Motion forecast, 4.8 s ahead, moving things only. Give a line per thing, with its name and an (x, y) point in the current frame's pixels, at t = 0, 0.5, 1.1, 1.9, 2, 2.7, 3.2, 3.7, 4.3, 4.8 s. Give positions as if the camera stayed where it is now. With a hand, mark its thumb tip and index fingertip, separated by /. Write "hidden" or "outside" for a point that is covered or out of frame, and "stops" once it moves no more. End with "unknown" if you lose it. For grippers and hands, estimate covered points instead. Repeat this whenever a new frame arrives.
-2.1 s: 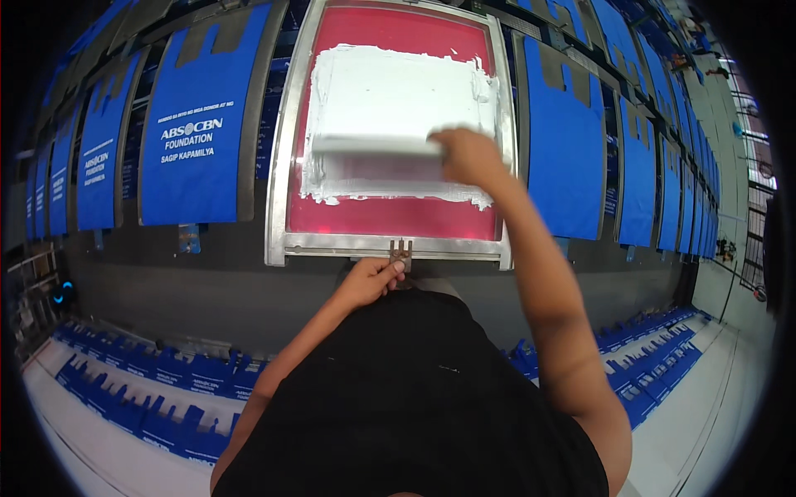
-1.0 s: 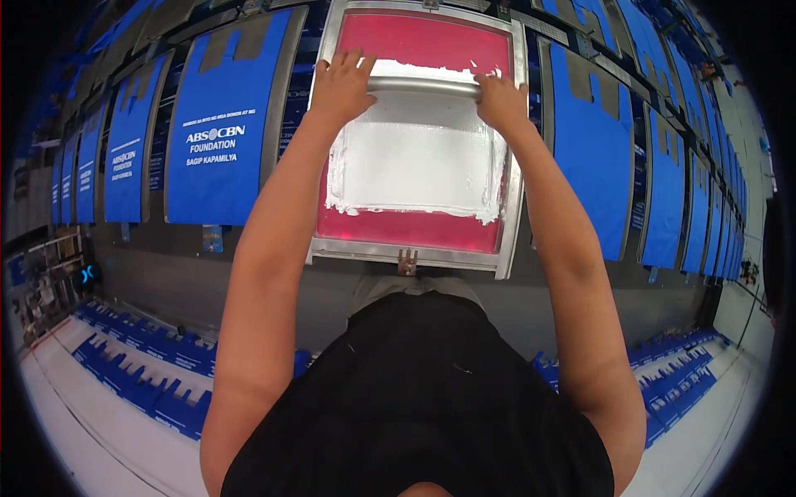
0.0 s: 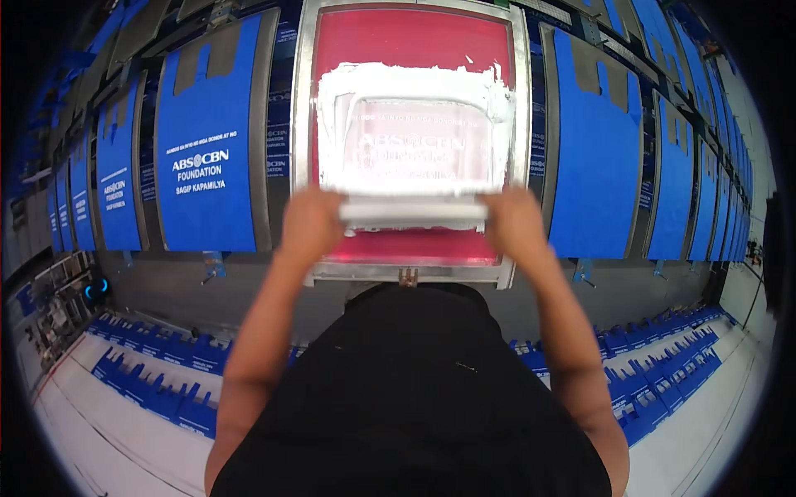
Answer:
aluminum squeegee: (413, 209) (410, 113) (417, 77) (417, 57) (412, 87) (419, 205) (455, 191) (594, 205) stops
red printing screen with aluminum frame: (412, 134) (412, 134) (412, 134) (418, 130) (414, 131) (412, 136) (442, 148) (588, 170) stops
left hand: (342, 211)/(344, 197) (352, 131)/(345, 118) (359, 88)/(347, 69) (421, 293)/(416, 308) (421, 292)/(416, 308) (389, 275)/(374, 282) (303, 215)/(294, 200) (512, 208)/(493, 193) (508, 200)/(486, 188) (512, 204)/(488, 189)
right hand: (498, 214)/(482, 193) (497, 140)/(483, 123) (494, 95)/(479, 78) (473, 73)/(452, 50) (474, 111)/(451, 84) (488, 217)/(492, 195) (526, 201)/(526, 185) (639, 224)/(636, 210) (634, 213)/(631, 201) (632, 214)/(630, 204)

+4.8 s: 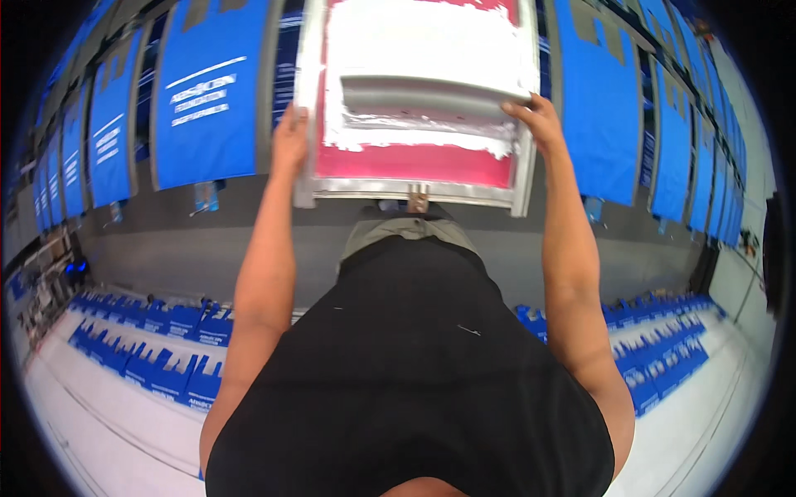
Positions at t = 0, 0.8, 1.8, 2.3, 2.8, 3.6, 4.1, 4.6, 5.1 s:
aluminum squeegee: (433, 96) (431, 36) (428, 81) outside (429, 96) (429, 151) (429, 97) (426, 22) (430, 131)
left hand: (303, 111)/(291, 104) (361, 47)/(367, 29) (365, 89)/(370, 76) outside (363, 106)/(367, 83) (358, 153)/(370, 130) (360, 105)/(365, 83) (374, 29)/(369, 17) (365, 142)/(372, 124)
right hand: (505, 106)/(507, 98) (501, 54)/(494, 46) (493, 99)/(484, 87) (514, 11)/outside (509, 112)/(493, 97) (499, 155)/(485, 139) (505, 111)/(487, 92) (493, 43)/(480, 30) (497, 147)/(489, 135)

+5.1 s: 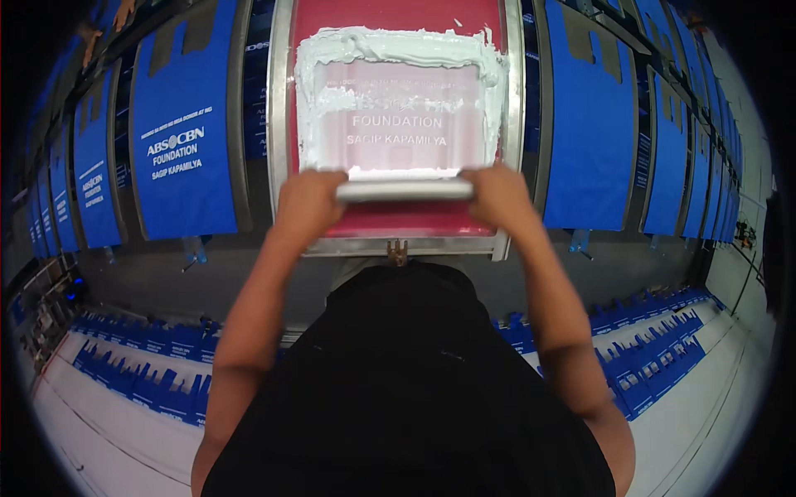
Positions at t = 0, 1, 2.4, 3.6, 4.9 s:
aluminum squeegee: (404, 190) (390, 12) (404, 144) (594, 160) (608, 188)
red printing screen with aluminum frame: (397, 107) (397, 107) (400, 98) (585, 139) (584, 133)
left hand: (339, 205)/(344, 187) (391, 267)/(383, 272) (265, 188)/(257, 184) (518, 165)/(496, 153) (578, 183)/(580, 174)
right hand: (476, 200)/(468, 187) (466, 36)/(452, 15) (476, 161)/(479, 142) (637, 180)/(633, 166) (638, 198)/(632, 186)

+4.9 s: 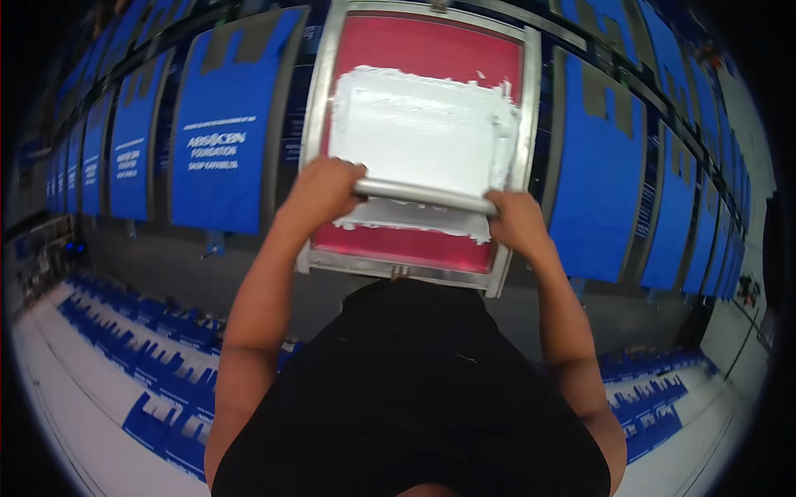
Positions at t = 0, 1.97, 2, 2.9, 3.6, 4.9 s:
aluminum squeegee: (420, 199) (426, 98) (425, 98) (424, 131) (426, 112) (415, 242)
left hand: (354, 192)/(352, 181) (371, 107)/(366, 93) (370, 106)/(364, 92) (362, 136)/(365, 123) (369, 118)/(370, 103) (411, 286)/(407, 303)
right hand: (500, 216)/(490, 200) (497, 124)/(486, 108) (498, 122)/(486, 106) (491, 156)/(482, 139) (493, 139)/(484, 124) (461, 254)/(446, 232)

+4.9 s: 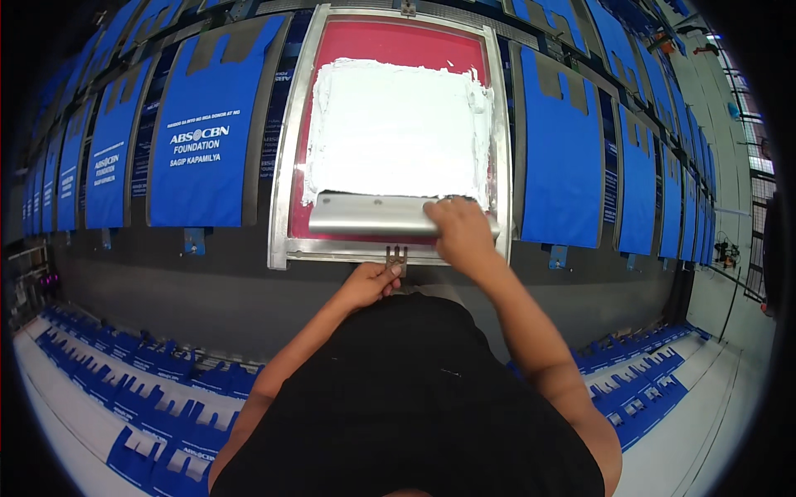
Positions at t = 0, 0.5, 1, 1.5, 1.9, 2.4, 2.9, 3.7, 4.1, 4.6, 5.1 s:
aluminum squeegee: (400, 215) (395, 181) (425, 171) (563, 197) (560, 182) (559, 192) (571, 217) (572, 219) (562, 177) (568, 222) (574, 212)
red printing screen with aluminum frame: (396, 127) (400, 129) (422, 139) (561, 169) (561, 164) (556, 167) (563, 162) stops
left hand: (400, 266)/(397, 286) (367, 254)/(351, 262) (290, 192)/(281, 187) (482, 199)/(467, 190) (486, 185)/(466, 178) (485, 190)/(466, 181) (546, 210)/(545, 200) (540, 223)/(545, 211) (532, 176)/(534, 164) (531, 220)/(540, 206) (538, 211)/(540, 198)
right hand: (447, 221)/(430, 201) (461, 194)/(464, 176) (494, 178)/(492, 169) (604, 209)/(601, 198) (601, 194)/(596, 184) (599, 201)/(595, 192) (603, 227)/(598, 218) (600, 229)/(595, 218) (591, 191)/(585, 179) (598, 228)/(591, 215) (605, 219)/(598, 207)

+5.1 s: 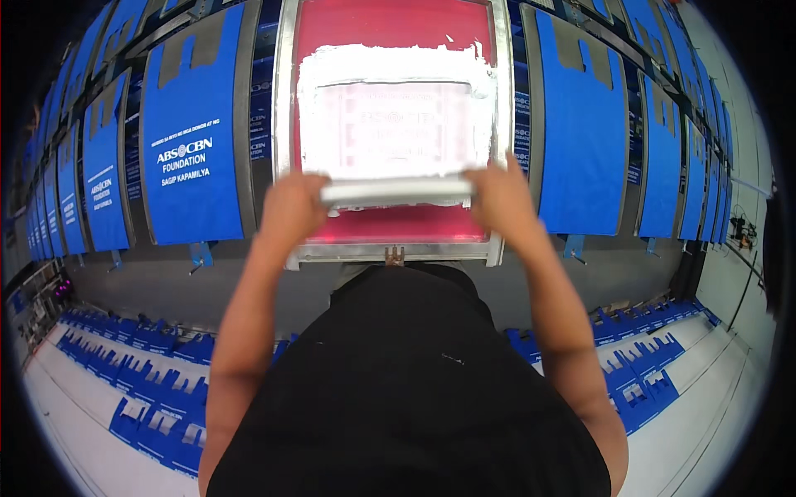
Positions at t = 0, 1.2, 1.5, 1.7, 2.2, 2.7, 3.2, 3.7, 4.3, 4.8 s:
aluminum squeegee: (398, 190) (394, 67) (389, 35) (382, 46) (388, 135) (403, 200) (404, 157) (585, 187) (581, 173) (580, 180)
red printing screen with aluminum frame: (394, 117) (394, 117) (394, 117) (386, 118) (391, 117) (392, 115) (399, 116) (570, 144) (563, 142) (561, 139)
left hand: (325, 199)/(325, 182) (338, 83)/(327, 66) (343, 195)/(330, 192) (396, 272)/(390, 282) (403, 272)/(405, 284) (393, 262)/(387, 272) (267, 189)/(260, 182) (484, 188)/(471, 174) (498, 178)/(480, 168) (495, 180)/(477, 167)
right hand: (481, 192)/(466, 173) (473, 81)/(457, 67) (478, 48)/(458, 31) (460, 54)/(443, 37) (449, 148)/(425, 123) (474, 206)/(472, 185) (477, 168)/(478, 155) (628, 208)/(628, 195) (624, 189)/(622, 173) (623, 193)/(621, 178)

